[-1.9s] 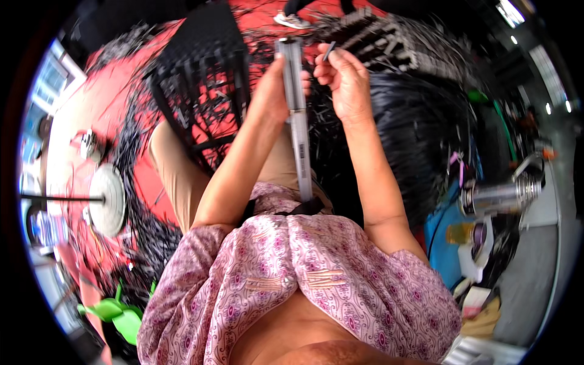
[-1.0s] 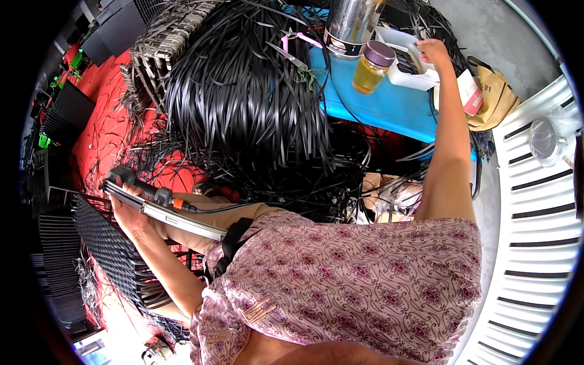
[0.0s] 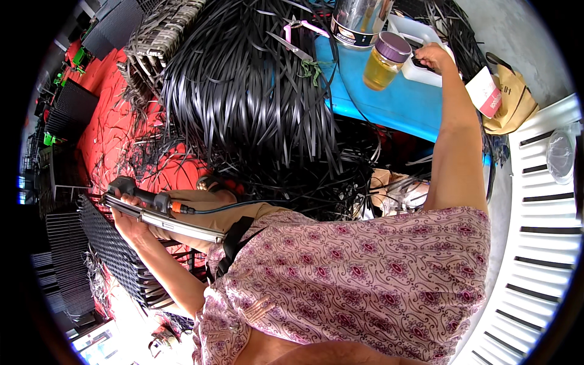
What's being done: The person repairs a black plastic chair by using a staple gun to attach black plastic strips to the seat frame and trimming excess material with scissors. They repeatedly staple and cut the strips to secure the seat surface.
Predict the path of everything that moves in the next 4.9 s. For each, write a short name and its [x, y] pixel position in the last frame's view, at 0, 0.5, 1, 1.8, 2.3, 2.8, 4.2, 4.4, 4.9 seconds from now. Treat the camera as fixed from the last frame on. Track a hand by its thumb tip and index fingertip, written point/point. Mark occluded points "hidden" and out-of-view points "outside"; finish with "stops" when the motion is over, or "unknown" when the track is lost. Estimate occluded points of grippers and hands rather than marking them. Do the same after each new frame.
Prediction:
gray pneumatic staple gun: [143, 206] [145, 208] [146, 207] [145, 204] [134, 200] [130, 198] [121, 208] [115, 204] [103, 187]
small strip of metal staples: hidden hidden hidden [438, 26] [291, 54] [105, 195] hidden hidden hidden
left hand: [112, 203]/[117, 188] [114, 205]/[119, 190] [115, 204]/[120, 190] [114, 203]/[120, 186] [112, 204]/[119, 184] [114, 200]/[116, 183] [104, 209]/[108, 183] [90, 212]/[100, 179] [55, 216]/[77, 172]
right hand: [416, 54]/[417, 53] [414, 55]/[417, 54] [412, 55]/[415, 55] [444, 31]/[440, 27] [142, 122]/[142, 107] [108, 193]/[105, 187] [137, 228]/[92, 187] [102, 211]/[70, 170] [49, 165]/[50, 156]

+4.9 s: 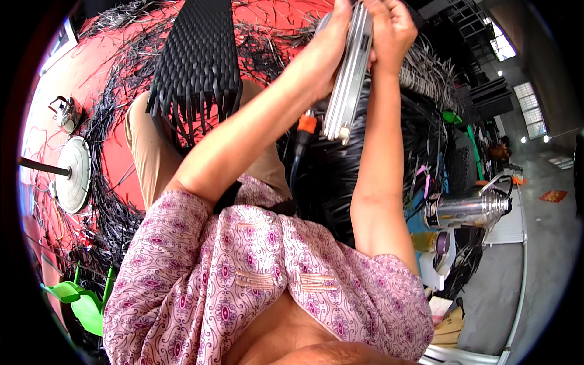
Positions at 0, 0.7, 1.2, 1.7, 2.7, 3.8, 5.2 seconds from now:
gray pneumatic staple gun: [347, 68] [380, 47] [339, 77] [323, 99] [426, 121] [427, 139] [238, 139]
left hand: outside/[372, 43] [401, 122]/[384, 75] [349, 25]/[364, 55] [311, 43]/[342, 81] [174, 140]/[179, 155] [189, 128]/[196, 132] [179, 105]/[191, 112]
right hand: outside [394, 1]/[389, 5] [358, 12]/[362, 10] [344, 103]/[321, 98] [413, 130]/[426, 130] [406, 157]/[421, 121] [229, 183]/[229, 161]

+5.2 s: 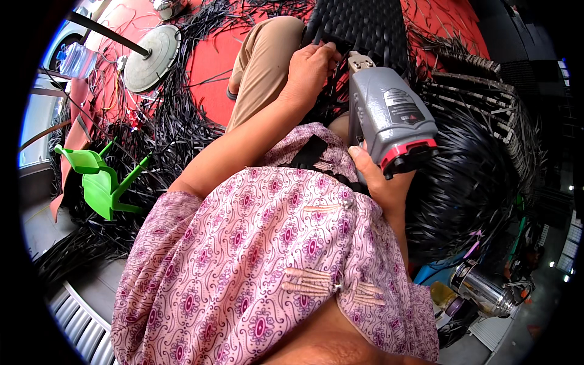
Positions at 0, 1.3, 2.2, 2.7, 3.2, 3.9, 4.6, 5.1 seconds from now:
gray pneumatic staple gun: [388, 119] [444, 97] [403, 70] [398, 68] [396, 66] [390, 72] [372, 59] [419, 79]
black woven chair frame: [358, 32] [394, 2] [388, 4] [385, 1] [386, 2] [387, 3] [389, 4] outside
left hand: [331, 45]/[339, 59] [375, 10]/[381, 15] [365, 11]/[373, 20] [363, 15]/[374, 19] [365, 9]/[376, 21] [362, 14]/[374, 21] [362, 12]/[376, 16] [370, 31]/[363, 33]
right hand: [354, 153]/[368, 133] [404, 123]/[414, 118] [366, 96]/[383, 82] [360, 92]/[378, 80] [354, 88]/[370, 77] [356, 93]/[367, 88] [351, 91]/[383, 62] [372, 98]/[389, 93]

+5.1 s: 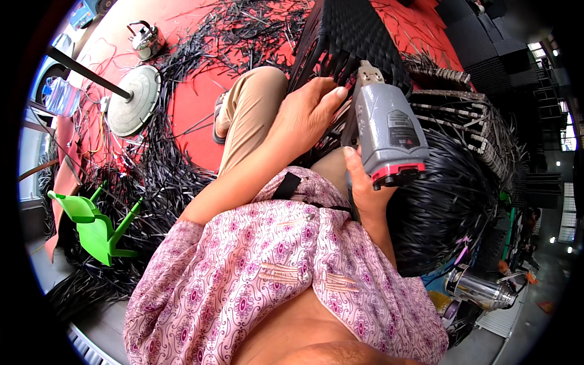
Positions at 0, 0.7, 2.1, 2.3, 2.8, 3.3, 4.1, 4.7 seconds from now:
gray pneumatic staple gun: [387, 130] [379, 131] [358, 116] [358, 114] [352, 110] [349, 113] [340, 108] [462, 164]
black woven chair frame: [351, 41] [351, 41] [355, 42] [354, 42] [353, 41] [350, 37] [352, 38] [356, 62]
left hand: [339, 90]/[333, 88] [324, 25]/[332, 52] [322, 54]/[329, 70] [323, 56]/[328, 74] [323, 57]/[325, 72] [324, 58]/[324, 71] [319, 64]/[321, 73] [283, 68]/[290, 67]
right hand: [345, 153]/[359, 147] [356, 163]/[375, 153] [331, 147]/[345, 135] [330, 142]/[343, 130] [328, 136]/[342, 119] [322, 142]/[343, 117] [322, 138]/[347, 103] [457, 172]/[461, 169]

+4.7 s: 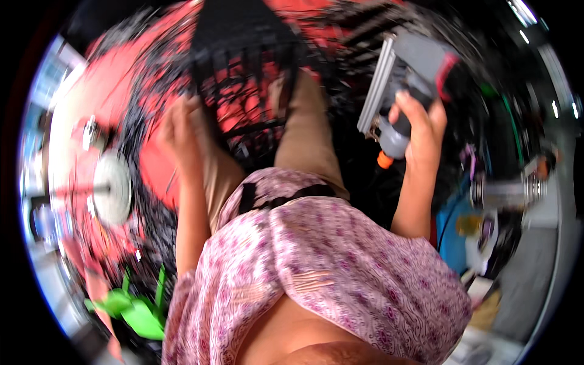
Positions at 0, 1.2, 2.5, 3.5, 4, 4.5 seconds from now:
gray pneumatic staple gun: [411, 82] [452, 107] stops
pink-handled snips: [470, 157] [470, 158] [471, 153] [486, 110] [335, 84] [332, 91]
left hand: [181, 106]/[188, 100] [183, 101]/[189, 100] [286, 92]/[283, 79] [290, 72]/[280, 75] [295, 69]/[299, 78] [293, 71]/[301, 76]
right hand: [401, 95]/[406, 89] [470, 158]/[468, 164] [470, 150]/[470, 158] [487, 141]/[482, 130] [343, 122]/[335, 107] [322, 153]/[311, 93]

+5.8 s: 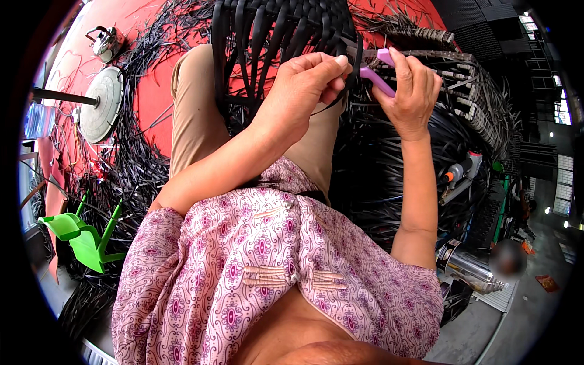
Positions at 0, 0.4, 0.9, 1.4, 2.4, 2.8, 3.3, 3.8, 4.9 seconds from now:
pink-handled snips: [372, 62] [369, 58] [368, 52] [366, 63] [362, 65] [360, 65] [362, 61] [365, 53] [352, 41]
short black plastic offcut: hidden hidden hidden [340, 67] [323, 107] stops
long black plastic strip: hidden hidden hidden hidden hidden [302, 68] [311, 62] [309, 59] [302, 56]
left hand: [342, 59]/[348, 73] [342, 58]/[346, 71] [342, 59]/[346, 71] [345, 79]/[344, 97] [313, 72]/[307, 68] [297, 59]/[313, 63] [302, 48]/[313, 48] [303, 45]/[312, 43] [294, 39]/[312, 42]
right hand: [381, 80]/[394, 50] [387, 73]/[390, 43] [385, 64]/[388, 34] [392, 81]/[392, 45] [374, 95]/[393, 55] [369, 80]/[390, 52] [373, 83]/[395, 51] [389, 68]/[397, 42] [384, 46]/[383, 20]

